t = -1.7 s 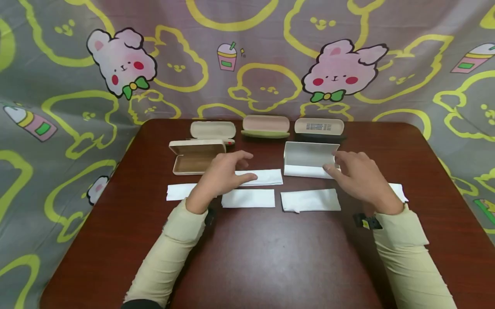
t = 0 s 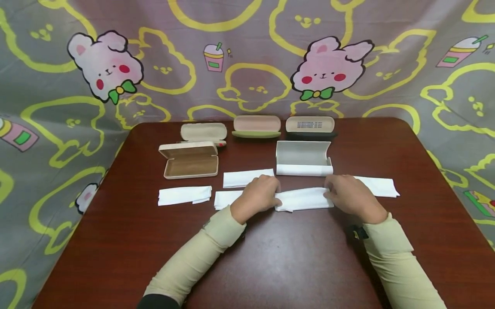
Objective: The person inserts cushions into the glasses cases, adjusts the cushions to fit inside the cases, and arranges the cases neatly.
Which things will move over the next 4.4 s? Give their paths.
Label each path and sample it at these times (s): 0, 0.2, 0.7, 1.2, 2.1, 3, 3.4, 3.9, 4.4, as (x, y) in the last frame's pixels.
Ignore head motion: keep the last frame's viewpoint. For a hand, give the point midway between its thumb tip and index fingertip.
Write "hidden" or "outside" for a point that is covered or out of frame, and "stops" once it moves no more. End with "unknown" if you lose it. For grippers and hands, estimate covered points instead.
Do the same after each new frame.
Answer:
folded white cloth cushion: (304, 199) (305, 199) (305, 199) (303, 191) (304, 165) (305, 158) (305, 159) stops
left hand: (277, 202) (279, 201) (279, 197) (281, 189) (280, 159) (285, 154) (281, 158) (275, 160) (276, 162)
right hand: (327, 192) (328, 193) (330, 195) (329, 186) (330, 162) (331, 155) stops

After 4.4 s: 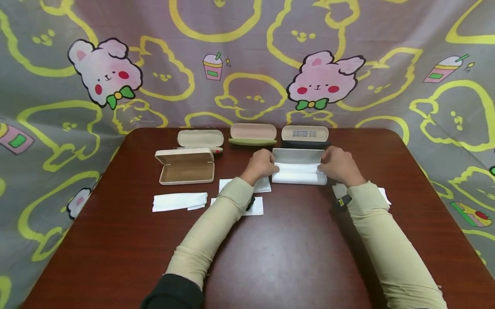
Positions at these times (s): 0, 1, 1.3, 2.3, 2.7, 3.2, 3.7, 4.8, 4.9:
folded white cloth cushion: (341, 191) (341, 191) (341, 191) (341, 191) (341, 191) (341, 191) (341, 191) (383, 197) (384, 195)
left hand: (272, 169) (278, 164) (278, 169) (270, 173) (281, 178) (327, 189) (342, 190) (352, 189) (352, 188)
right hand: (322, 164) (321, 166) (321, 169) (325, 176) (336, 175) (370, 182) (392, 190) stops

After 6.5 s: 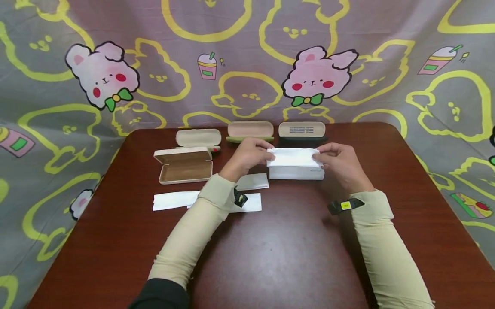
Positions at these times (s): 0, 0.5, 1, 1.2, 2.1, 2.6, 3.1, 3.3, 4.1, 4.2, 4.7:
folded white cloth cushion: (295, 157) (266, 156) (228, 159) (212, 160) (184, 168) stops
left hand: (274, 154) (247, 154) (210, 156) (195, 158) (167, 167) (162, 165) (161, 165) (161, 165) (152, 157) (154, 156) (158, 154)
right hand: (314, 155) (286, 152) (249, 154) (233, 155) (202, 163) (201, 165) (201, 164) (201, 163) (214, 154) (213, 154) (206, 153)

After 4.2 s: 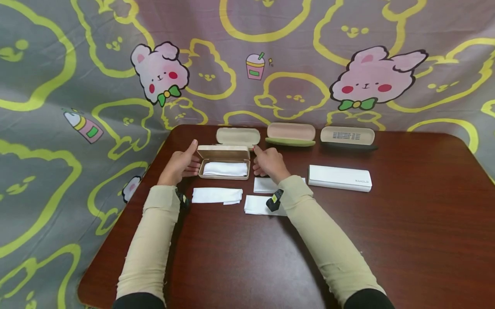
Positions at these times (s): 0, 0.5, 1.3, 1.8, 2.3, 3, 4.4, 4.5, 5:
folded white cloth cushion: (217, 196) (217, 196) (217, 196) (217, 196) (217, 196) (210, 197) (217, 177) (218, 172) (227, 153)
left hand: (197, 152) (200, 150) (202, 161) (201, 167) (196, 184) (197, 192) (199, 173) (200, 167) (209, 151)
right hand: (253, 154) (246, 152) (245, 161) (246, 166) (249, 171) (232, 194) (236, 175) (238, 170) (249, 149)

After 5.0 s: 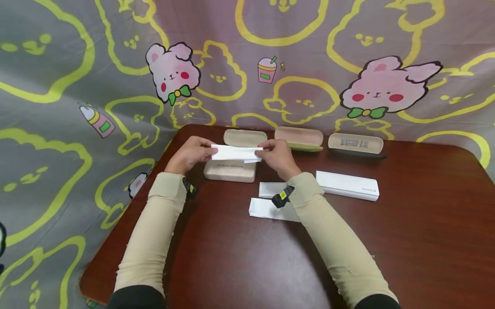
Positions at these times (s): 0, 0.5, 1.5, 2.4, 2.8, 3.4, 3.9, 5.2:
folded white cloth cushion: (236, 154) (241, 142) (241, 149) (241, 154) stops
left hand: (217, 151) (222, 137) (224, 143) (224, 150) (224, 152) (219, 152) (222, 141) (221, 142)
right hand: (256, 151) (261, 142) (260, 148) (258, 154) (260, 154) (262, 147) (260, 139) (262, 143)

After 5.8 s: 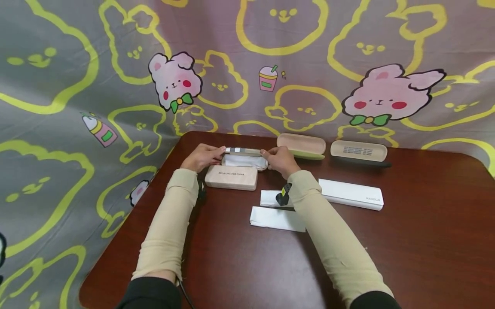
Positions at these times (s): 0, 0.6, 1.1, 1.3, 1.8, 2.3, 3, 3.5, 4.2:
folded white cloth cushion: (271, 198) (271, 198) (271, 198) (271, 198) (271, 198) (271, 198) (271, 198) (293, 201) (308, 178)
left hand: (224, 151) (224, 153) (226, 153) (226, 155) (223, 158) (252, 164) (265, 189) (265, 191) (273, 169)
right hand: (262, 153) (262, 155) (265, 157) (265, 158) (269, 158) (284, 170) (309, 194) (310, 195) (316, 170)

